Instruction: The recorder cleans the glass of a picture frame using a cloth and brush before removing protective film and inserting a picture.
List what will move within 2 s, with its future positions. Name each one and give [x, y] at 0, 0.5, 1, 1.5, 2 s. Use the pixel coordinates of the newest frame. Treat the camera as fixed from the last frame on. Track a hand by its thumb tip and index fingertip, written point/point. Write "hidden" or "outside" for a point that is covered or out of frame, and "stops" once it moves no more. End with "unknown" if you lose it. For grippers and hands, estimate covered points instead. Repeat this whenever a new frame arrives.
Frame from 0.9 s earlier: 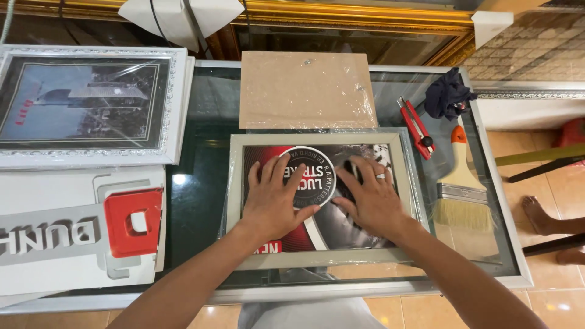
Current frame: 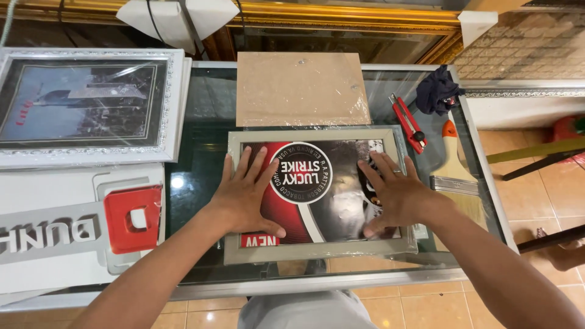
left hand: [289, 233]/[274, 162] [304, 193]/[283, 154] [307, 194]/[279, 153] [309, 191]/[283, 152] [314, 219]/[289, 166]
right hand: [362, 230]/[363, 163] [334, 177]/[354, 146] [350, 238]/[370, 200] [314, 179]/[323, 146] [309, 181]/[318, 146]

